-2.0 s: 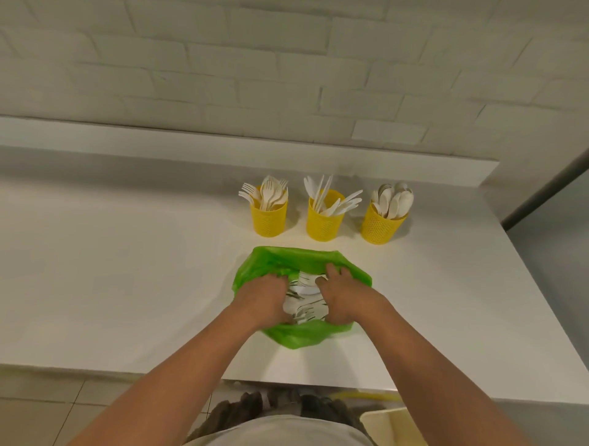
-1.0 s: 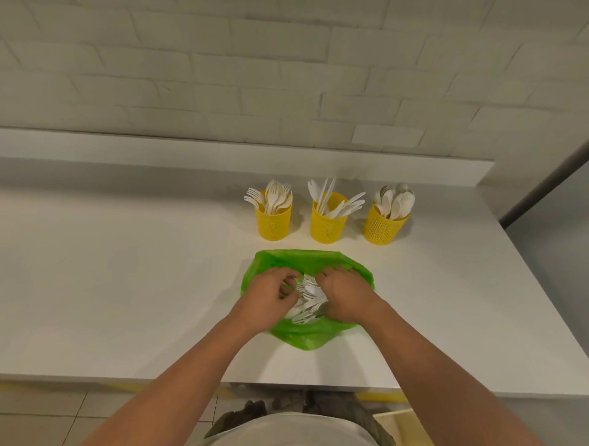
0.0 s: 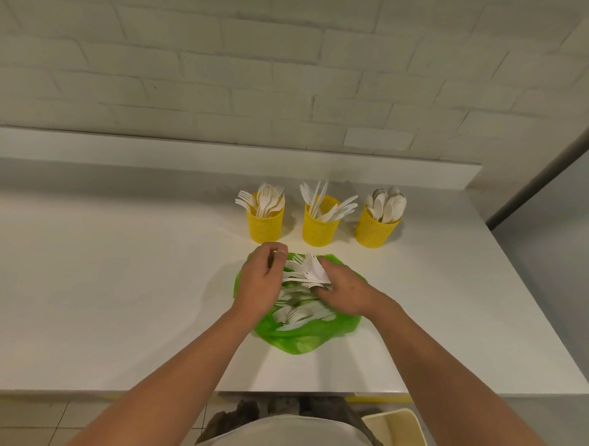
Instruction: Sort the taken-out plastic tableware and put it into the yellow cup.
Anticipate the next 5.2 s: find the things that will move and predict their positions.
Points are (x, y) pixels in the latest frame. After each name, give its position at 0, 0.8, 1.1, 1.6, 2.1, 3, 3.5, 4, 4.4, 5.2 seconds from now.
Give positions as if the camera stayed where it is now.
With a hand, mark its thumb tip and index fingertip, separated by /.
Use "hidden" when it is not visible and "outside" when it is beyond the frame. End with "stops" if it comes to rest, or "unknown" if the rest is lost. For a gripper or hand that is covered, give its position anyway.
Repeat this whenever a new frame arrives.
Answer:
bunch of white plastic forks: (309, 273) (308, 262) (318, 252) (344, 219) (310, 214) (277, 228) (310, 231) (352, 223) (361, 223) (332, 230)
white plastic spoon: hidden hidden hidden hidden hidden (320, 225) (380, 205) (423, 191) (404, 203) hidden
white plastic knife: hidden hidden hidden hidden hidden hidden hidden (359, 238) (372, 237) (380, 200)
left hand: (280, 249)/(286, 249) (280, 234)/(293, 240) (301, 223)/(315, 225) (276, 209)/(294, 218) (265, 218)/(293, 219) (297, 225)/(308, 227) (329, 221)/(327, 222) (368, 216)/(372, 212) (378, 217)/(380, 210) (343, 224)/(344, 220)
right hand: (312, 287)/(308, 266) (304, 283)/(309, 278) (305, 273)/(313, 272) (320, 214)/(325, 219) (274, 220)/(282, 228) (308, 229)/(289, 235) (377, 211)/(364, 213) (412, 192)/(410, 199) (401, 200)/(401, 190) (405, 177)/(402, 176)

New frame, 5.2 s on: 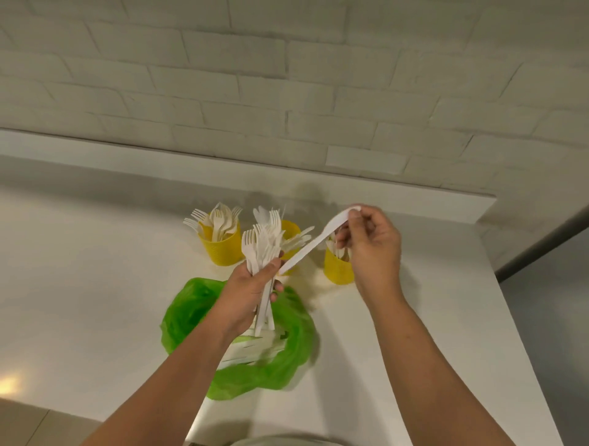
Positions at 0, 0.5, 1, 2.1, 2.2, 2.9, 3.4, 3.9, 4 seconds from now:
bunch of white plastic forks: (264, 267) (215, 258) (196, 255) (180, 238) (179, 219) (186, 205) (214, 206) (226, 184) (234, 182)
white plastic knife: (319, 239) (300, 199) (277, 233) hidden hidden hidden hidden hidden hidden
left hand: (278, 261)/(284, 255) (236, 257)/(244, 240) (219, 255)/(234, 233) (199, 226)/(205, 232) (196, 205)/(202, 207) (211, 210)/(214, 215) (214, 244)/(211, 244) (212, 229)/(209, 220) (207, 227)/(205, 215)
right hand: (353, 214)/(346, 214) (337, 181)/(334, 172) (288, 223)/(286, 214) (226, 240)/(211, 253) (231, 247)/(210, 256) (213, 209)/(194, 213) (189, 199)/(193, 199) (207, 179)/(205, 178) (215, 175)/(222, 176)

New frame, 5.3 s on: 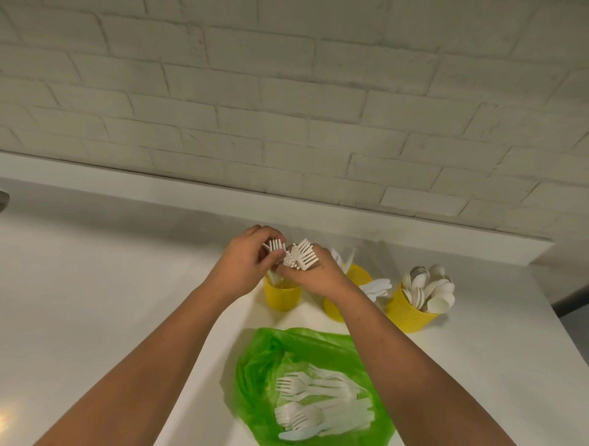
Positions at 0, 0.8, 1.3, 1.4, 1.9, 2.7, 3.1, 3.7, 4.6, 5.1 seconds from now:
green plastic bag: (313, 391) (313, 391) (313, 391) (313, 391) (313, 391) (313, 391) (313, 391) (313, 391) (313, 391) (310, 379)
bunch of white plastic forks: (296, 257) (283, 266) stops
bunch of mixed white plastic cutlery: (324, 405) (324, 405) (324, 405) (324, 405) (324, 405) (324, 405) (324, 405) (319, 409) (319, 403) (307, 398)
left hand: (280, 252)/(282, 241) (259, 255)/(277, 236) (272, 259)/(275, 250) (273, 258)/(272, 240) (293, 302)/(277, 244) (279, 298)/(267, 264) (312, 423)/(309, 371) outside/(304, 384) (316, 399)/(308, 388) (306, 427)/(307, 354)
right hand: (276, 266)/(284, 266) (288, 255)/(294, 234) (296, 273)/(284, 262) (300, 262)/(289, 246) (292, 263)/(290, 261) (308, 297)/(292, 289) (322, 415)/(329, 381) (327, 434)/(321, 362) (326, 427)/(323, 380) (308, 407)/(315, 383)

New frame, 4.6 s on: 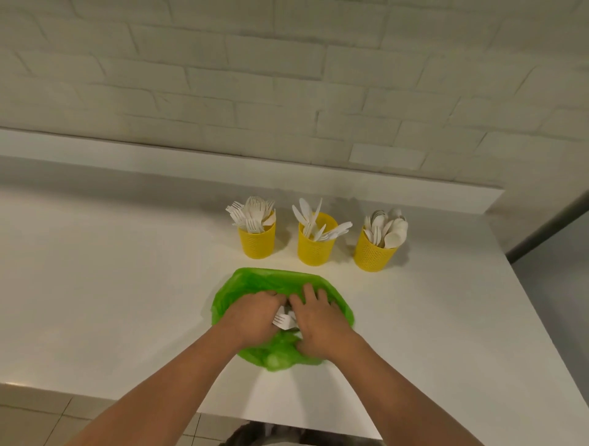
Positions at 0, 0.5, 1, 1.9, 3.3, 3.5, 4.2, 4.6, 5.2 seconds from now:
green plastic bag: (282, 315) (282, 303) (273, 307) (289, 312) (275, 307) (280, 304) (289, 306) (293, 316) (300, 316)
bunch of mixed white plastic cutlery: (288, 319) (278, 314) (306, 291) (300, 292) (302, 280) (319, 273) (329, 276) (317, 289) (327, 282)
small bunch of white plastic cutlery: hidden hidden hidden hidden (238, 293) (238, 293) (238, 293) (238, 293) (284, 302)
left hand: (287, 321)/(282, 314) (277, 339)/(280, 286) (276, 334)/(280, 307) (282, 339)/(283, 280) (282, 314)/(277, 280) (286, 296)/(286, 280) (300, 324)/(303, 290) (300, 338)/(303, 279) (298, 317)/(301, 291)
right hand: (297, 342)/(295, 307) (281, 328)/(288, 312) (304, 308)/(299, 283) (311, 305)/(309, 299) (307, 296)/(309, 285) (324, 290)/(325, 276) (339, 300)/(340, 281) (330, 308)/(327, 293) (324, 300)/(328, 290)

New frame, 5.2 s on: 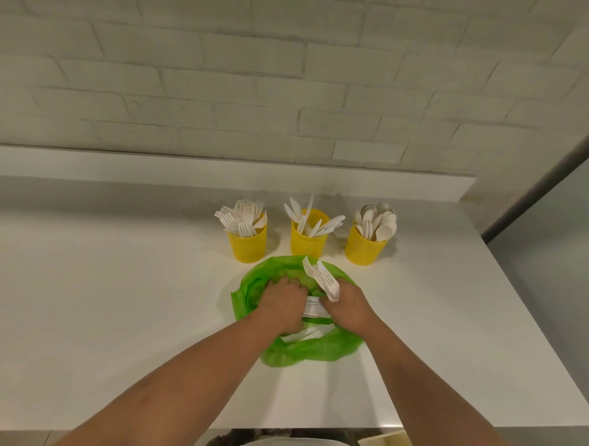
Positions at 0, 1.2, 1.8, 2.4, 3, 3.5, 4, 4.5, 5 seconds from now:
bunch of mixed white plastic cutlery: (324, 280) (384, 223) (319, 280) (306, 283) (302, 276) (321, 215) (337, 287) (338, 309) (353, 305)
small bunch of white plastic cutlery: (313, 308) (359, 326) hidden hidden hidden hidden hidden hidden hidden
white plastic fork and spoon: hidden hidden hidden hidden hidden hidden hidden (312, 331) (290, 292)
left hand: (299, 318)/(299, 292) (306, 289)/(305, 283) (304, 317)/(301, 311) (297, 225)/(303, 224) (304, 191)/(320, 222) (292, 221)/(308, 220) (302, 315)/(309, 317) (302, 338)/(294, 323) (300, 300)/(290, 319)
right hand: (322, 298)/(325, 288) (360, 229)/(371, 244) (310, 316)/(301, 285) (293, 302)/(288, 269) (277, 283)/(285, 278) (283, 217)/(296, 205) (324, 312)/(326, 307) (337, 333)/(341, 330) (349, 327)/(349, 324)

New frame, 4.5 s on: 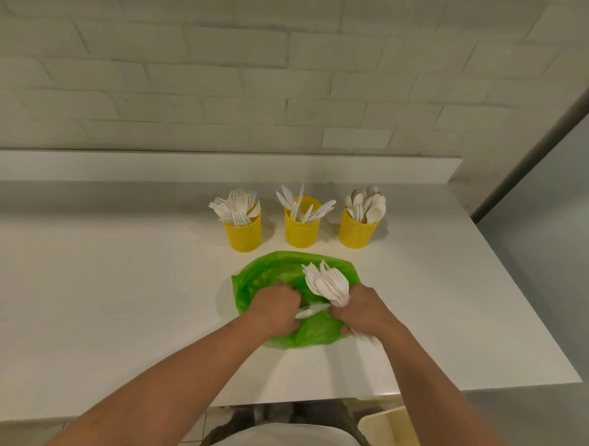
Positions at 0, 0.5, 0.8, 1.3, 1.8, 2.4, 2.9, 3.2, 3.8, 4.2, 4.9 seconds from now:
bunch of mixed white plastic cutlery: (333, 289) (347, 285) (343, 285) (349, 237) (353, 256) (395, 248) (414, 232) (389, 205) (340, 201) (333, 203) (348, 203)
white plastic spoon: hidden hidden hidden (315, 266) (308, 248) (359, 238) (378, 223) (352, 199) (303, 195) (296, 197) (311, 197)
white plastic fork and spoon: (309, 312) (286, 276) (253, 243) (311, 270) (299, 242) (351, 236) (354, 230) (320, 194) (236, 184) (246, 195) (238, 178)
left hand: (300, 319)/(292, 305) (296, 283)/(288, 301) (258, 220)/(265, 238) (303, 267)/(305, 275) (316, 257)/(296, 203) (361, 241)/(361, 236) (359, 228)/(359, 221) (325, 193)/(328, 192) (247, 187)/(232, 177) (248, 200)/(245, 174) (242, 184)/(251, 167)
right hand: (333, 311)/(337, 308) (344, 305)/(345, 303) (340, 304)/(344, 302) (324, 246)/(331, 238) (324, 267)/(324, 258) (366, 260)/(369, 254) (387, 244)/(388, 236) (362, 223)/(366, 219) (314, 216)/(320, 213) (306, 216)/(311, 213) (321, 215)/(324, 212)

